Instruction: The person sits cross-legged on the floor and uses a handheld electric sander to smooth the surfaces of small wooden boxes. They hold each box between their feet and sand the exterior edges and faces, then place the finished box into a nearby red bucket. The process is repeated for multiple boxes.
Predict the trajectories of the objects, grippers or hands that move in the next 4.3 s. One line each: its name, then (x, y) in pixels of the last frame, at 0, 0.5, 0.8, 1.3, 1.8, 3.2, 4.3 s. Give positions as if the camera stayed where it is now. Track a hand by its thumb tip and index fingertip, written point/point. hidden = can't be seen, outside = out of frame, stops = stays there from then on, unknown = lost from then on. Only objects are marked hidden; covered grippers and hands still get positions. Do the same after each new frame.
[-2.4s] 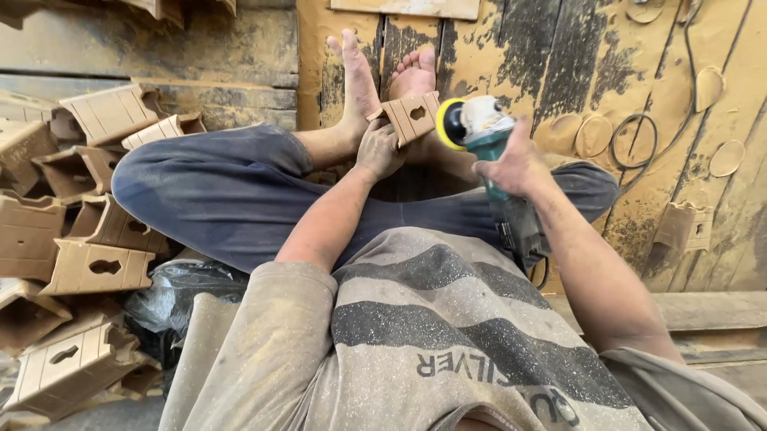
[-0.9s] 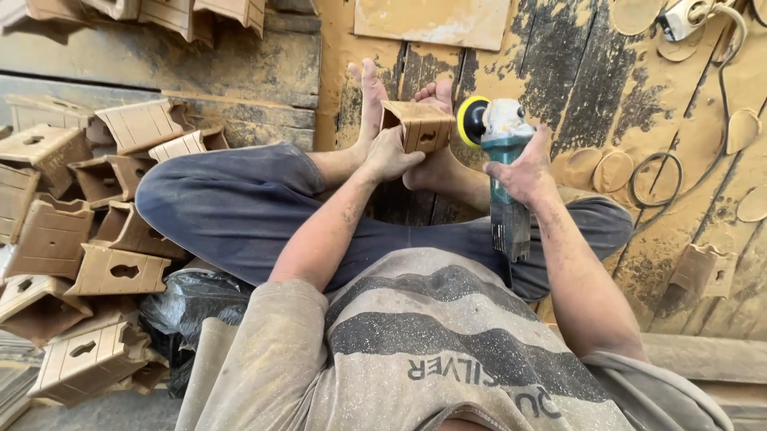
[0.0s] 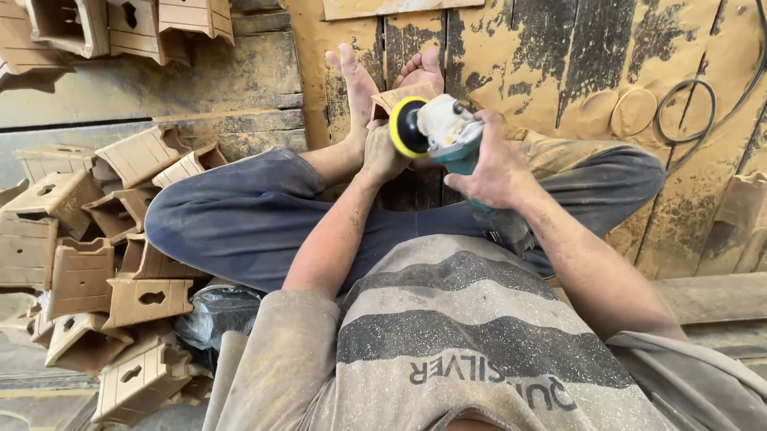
teal electric sander with yellow pad: (465, 162) (490, 163) (488, 160) (473, 177) (521, 172) (451, 158) (463, 185)
small wooden box with keyhole cutout: (401, 104) (408, 109) (407, 112) (411, 110) (408, 112) (394, 101) (413, 118)
left hand: (409, 144)/(402, 143) (419, 143)/(405, 143) (425, 140)/(413, 143) (419, 143)/(407, 147) (410, 130)/(403, 115) (412, 144)/(403, 142) (412, 152)/(401, 155)
right hand: (450, 178)/(474, 115) (464, 173)/(496, 117) (469, 173)/(496, 117) (456, 194)/(476, 133) (497, 171)/(542, 122) (435, 179)/(462, 117) (443, 208)/(468, 147)

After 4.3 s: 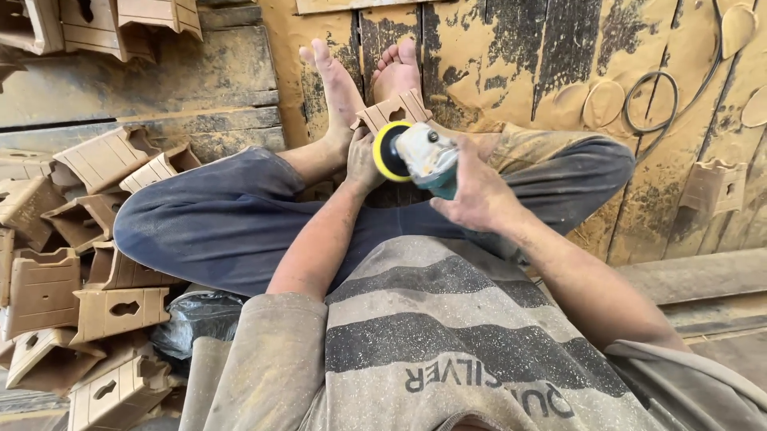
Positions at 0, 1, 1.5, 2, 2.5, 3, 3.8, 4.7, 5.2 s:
teal electric sander with yellow pad: (446, 180) (519, 161) (521, 152) (504, 144) (513, 160) (520, 153) (515, 143) (559, 194) (626, 274)
small wooden box with keyhole cutout: (393, 115) (392, 126) (259, 166) outside (40, 394) stops
left hand: (393, 149)/(383, 152) (388, 149)/(379, 124) (277, 191)/(235, 154) (26, 409)/(25, 414) outside outside outside/(161, 12) outside (727, 132)/(765, 126)
right hand: (427, 202)/(449, 141) (494, 155)/(546, 110) (500, 152)/(545, 105) (484, 153)/(521, 97) (487, 166)/(535, 112) (499, 162)/(546, 111) (492, 162)/(538, 101) (542, 191)/(600, 164) (624, 260)/(659, 279)

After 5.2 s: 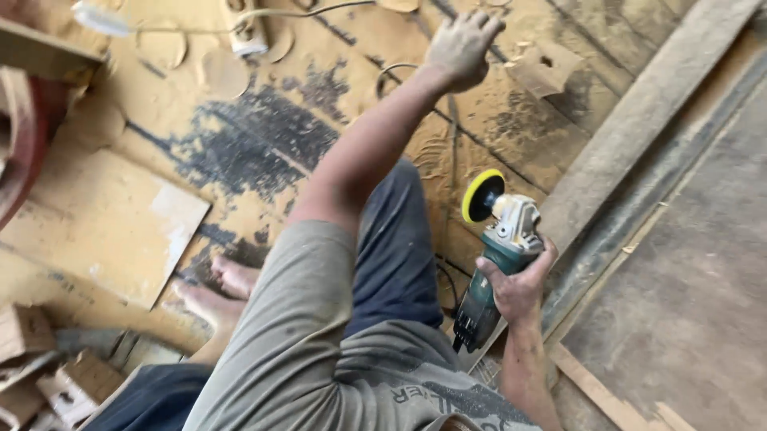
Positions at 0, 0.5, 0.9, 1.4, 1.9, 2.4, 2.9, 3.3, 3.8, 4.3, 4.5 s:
teal electric sander with yellow pad: (499, 263) (545, 256) (552, 250) (530, 251) (334, 273) (258, 298) (245, 309) (247, 310) (269, 285) (283, 265) (261, 324)
small wooden box with keyhole cutout: (545, 68) (550, 56) (519, 46) (352, 135) (214, 301) (212, 310) (210, 312) (205, 314) (222, 304) (229, 297) (215, 320)
left hand: (482, 57)/(501, 26) (516, 111)/(560, 94) (535, 70)/(546, 65) (342, 125)/(347, 149) (201, 302)/(211, 302) (234, 303)/(209, 301) (252, 301)/(239, 293) (254, 301)/(244, 295) (255, 301)/(245, 300) (261, 294)/(254, 293) (248, 303)/(224, 294)
right hand: (480, 260)/(535, 235) (527, 252)/(581, 239) (535, 250)/(587, 232) (512, 255)/(560, 233) (325, 290)/(323, 224) (250, 320)/(223, 258) (235, 329)/(210, 277) (240, 328)/(216, 277) (257, 299)/(239, 252) (274, 279)/(259, 233) (234, 336)/(234, 280)

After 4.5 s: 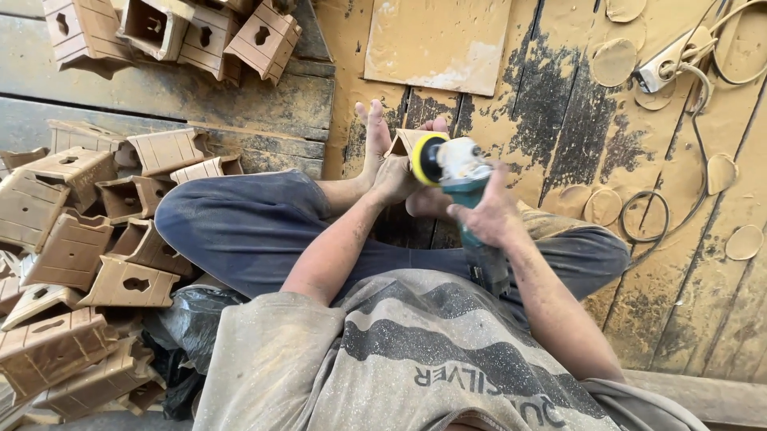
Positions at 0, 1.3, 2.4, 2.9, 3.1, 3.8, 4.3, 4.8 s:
teal electric sander with yellow pad: (470, 201) (461, 215) (458, 177) (504, 185) (475, 188) (466, 202) (503, 207) (503, 207)
small wooden box with keyhole cutout: (410, 147) (418, 151) (402, 132) (426, 145) (411, 143) (419, 144) (427, 155) (429, 161)
left hand: (434, 170)/(427, 142) (419, 184)/(413, 180) (425, 174)/(430, 154) (426, 176)/(422, 165) (427, 175)/(425, 168) (425, 181)/(420, 177) (426, 186)/(413, 180) (422, 188)/(418, 184)
right hand: (460, 185)/(491, 156) (445, 229)/(470, 179) (439, 180)/(472, 131) (486, 181)/(524, 149) (455, 195)/(491, 150) (450, 210)/(479, 163) (481, 211)/(521, 175) (488, 207)/(523, 173)

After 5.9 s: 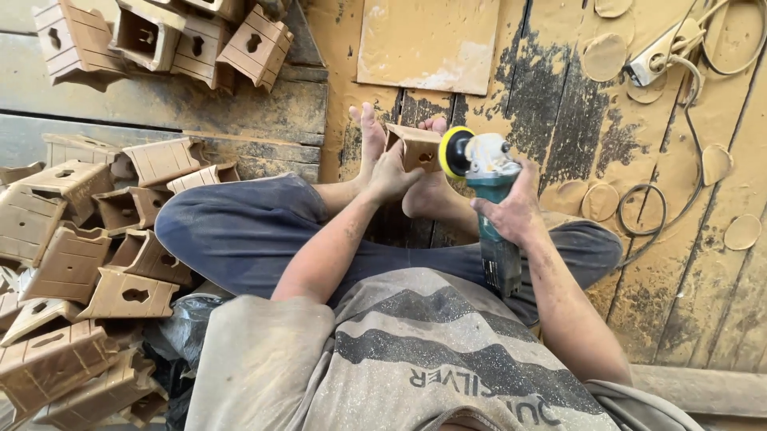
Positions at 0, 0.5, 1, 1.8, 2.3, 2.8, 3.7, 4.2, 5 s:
teal electric sander with yellow pad: (493, 199) (462, 183) (480, 192) (456, 204) (459, 205) (479, 207) (522, 234) (454, 184) (450, 195)
small wooden box with keyhole cutout: (415, 147) (399, 141) (410, 149) (413, 148) (412, 152) (418, 160) (417, 160) (395, 144) (403, 144)
left hand: (426, 169)/(418, 151) (423, 177)/(420, 166) (430, 176)/(423, 169) (418, 165)/(417, 155) (416, 187)/(410, 183) (425, 187)/(416, 186) (415, 189)/(399, 160) (422, 179)/(420, 157) (442, 174)/(441, 129)
right hand: (471, 198)/(515, 155) (441, 188)/(475, 143) (457, 190)/(496, 155) (441, 216)/(469, 166) (446, 219)/(470, 171) (464, 218)/(488, 171) (499, 223)/(549, 193) (433, 190)/(467, 140) (436, 204)/(462, 156)

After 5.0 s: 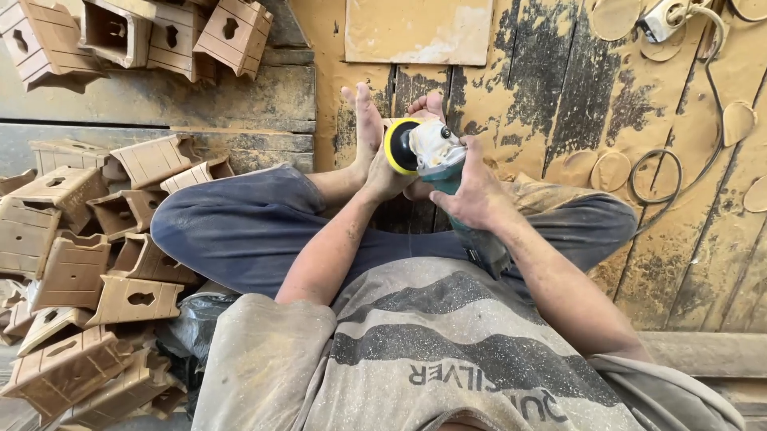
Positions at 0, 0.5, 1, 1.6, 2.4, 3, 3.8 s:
teal electric sander with yellow pad: (449, 182) (469, 185) (506, 182) (505, 192) (524, 232) (527, 210) (510, 202)
small wooden box with keyhole cutout: (398, 128) (407, 136) (421, 144) (419, 150) (414, 161) (288, 157) hidden
left hand: (441, 157)/(438, 109) (416, 169)/(410, 166) (420, 173)/(408, 168) (416, 174)/(407, 176) (423, 180)/(420, 164) (293, 180)/(255, 146) (10, 239)/outside
right hand: (434, 193)/(460, 139) (457, 198)/(481, 144) (492, 181)/(526, 147) (463, 207)/(492, 165) (495, 223)/(547, 190) (508, 216)/(551, 172) (491, 216)/(530, 167)

